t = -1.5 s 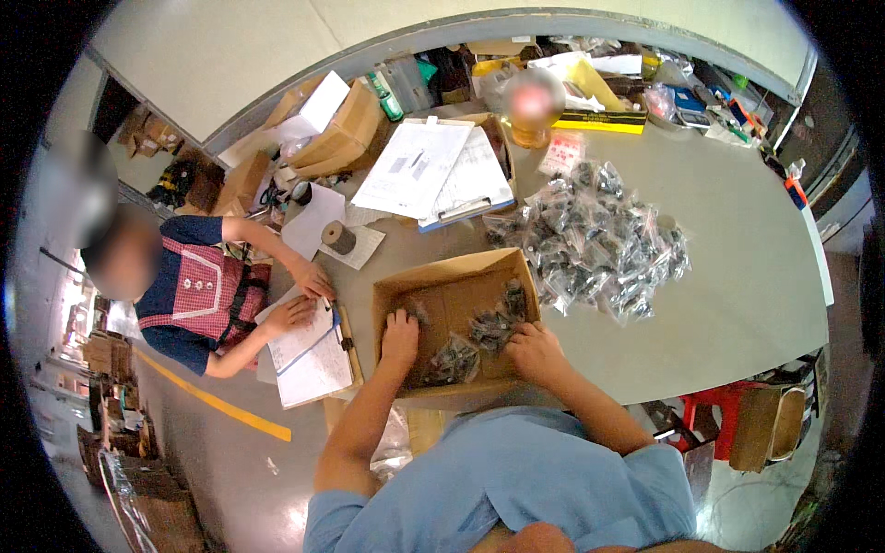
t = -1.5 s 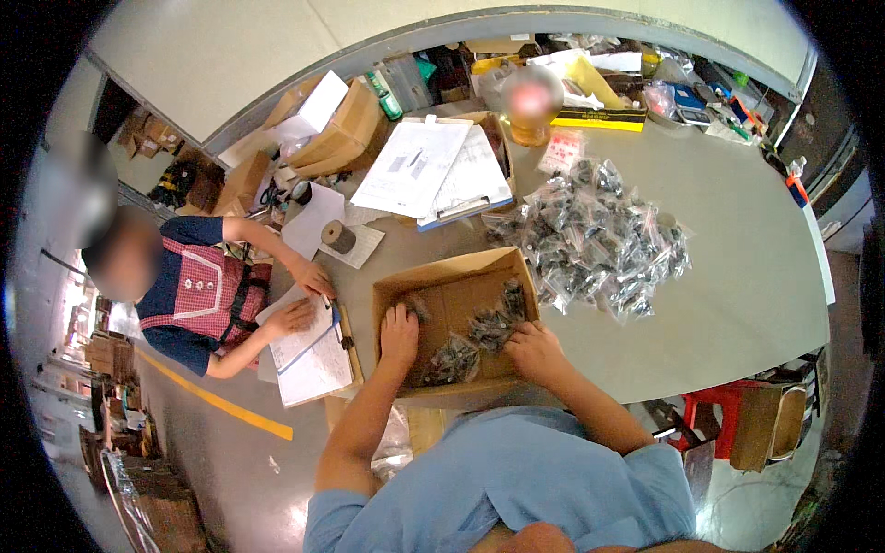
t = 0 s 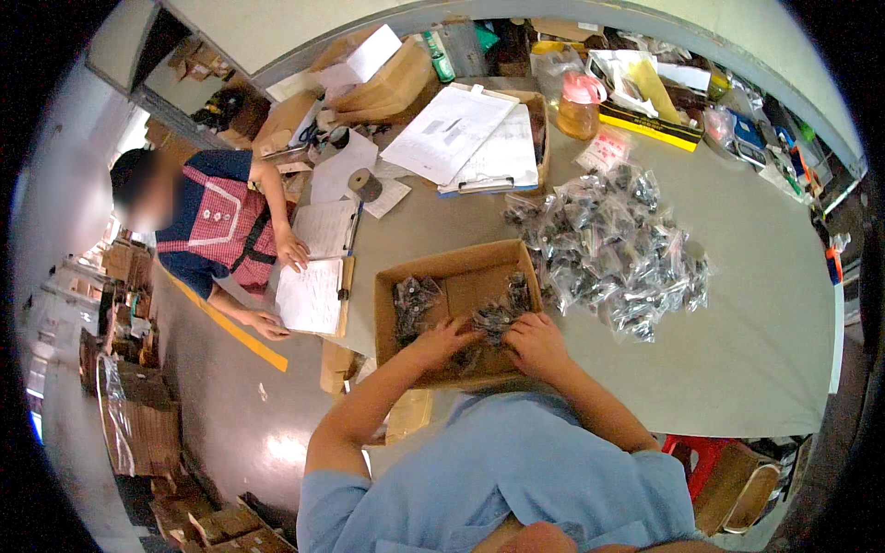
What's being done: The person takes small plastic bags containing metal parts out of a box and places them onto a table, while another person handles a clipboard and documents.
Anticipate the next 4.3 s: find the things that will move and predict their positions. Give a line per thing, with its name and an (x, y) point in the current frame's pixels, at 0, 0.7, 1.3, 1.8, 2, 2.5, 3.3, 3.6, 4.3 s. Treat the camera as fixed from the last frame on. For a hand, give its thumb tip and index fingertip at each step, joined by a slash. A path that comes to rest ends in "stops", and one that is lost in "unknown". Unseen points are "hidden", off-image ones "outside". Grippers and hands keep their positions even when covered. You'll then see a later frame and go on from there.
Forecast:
small plastic bag of metal parts: (460, 355) (441, 337) (431, 321) hidden hidden hidden hidden hidden hidden
small plastic bag of metal parts: (494, 321) (502, 312) (503, 307) (429, 304) (415, 303) (415, 303) hidden hidden hidden
small plastic bag of metal parts: hidden hidden (619, 307) (619, 304) (634, 306) (478, 356) (433, 306) (422, 305) (422, 305)
small plastic bag of metal parts: hidden hidden hidden hidden hidden hidden (676, 269) (558, 320) (462, 331)
left hand: (448, 335)/(470, 324) (437, 341)/(440, 327) (497, 326)/(505, 308) (434, 321)/(425, 295) (478, 323)/(468, 300) (466, 322)/(479, 317) (447, 317)/(434, 291) (517, 310)/(542, 309) (464, 340)/(453, 320)
right hand: (513, 352)/(510, 341) (606, 326)/(607, 320) (612, 283)/(613, 252) (629, 280)/(628, 271) (650, 285)/(641, 278) (545, 304)/(543, 281) (681, 262)/(680, 256) (596, 320)/(599, 298) (667, 299)/(682, 288)

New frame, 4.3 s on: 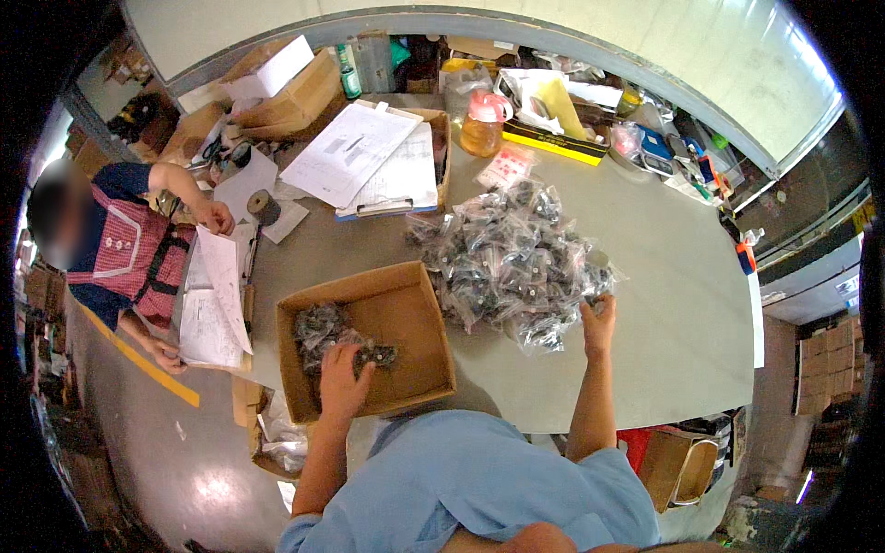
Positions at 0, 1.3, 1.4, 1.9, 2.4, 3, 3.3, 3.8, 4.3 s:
small plastic bag of metal parts: (596, 283) (368, 353) (349, 351) (349, 351) hidden hidden hidden hidden hidden
small plastic bag of metal parts: (541, 329) (530, 339) (534, 356) (499, 384) (361, 351) (351, 352) hidden hidden hidden
small plastic bag of metal parts: hidden hidden hidden (544, 355) (520, 347) (433, 375) (337, 346) (331, 353) (331, 353)
small plastic bag of metal parts: hidden hidden hidden hidden hidden hidden (506, 291) (530, 344) (425, 380)
left hand: (371, 366)/(358, 346) (400, 363)/(387, 342) (417, 365)/(408, 344) (483, 381)/(488, 358) (359, 357)/(348, 341) (414, 347)/(439, 347) (355, 348)/(340, 329) (461, 346)/(466, 333) (422, 355)/(438, 343)
right hand: (573, 307)/(587, 296) (533, 361)/(540, 344) (543, 369)/(548, 353) (513, 387)/(514, 352) (515, 363)/(529, 340) (492, 334)/(502, 310) (491, 301)/(515, 294) (542, 334)/(546, 330) (483, 339)/(498, 334)

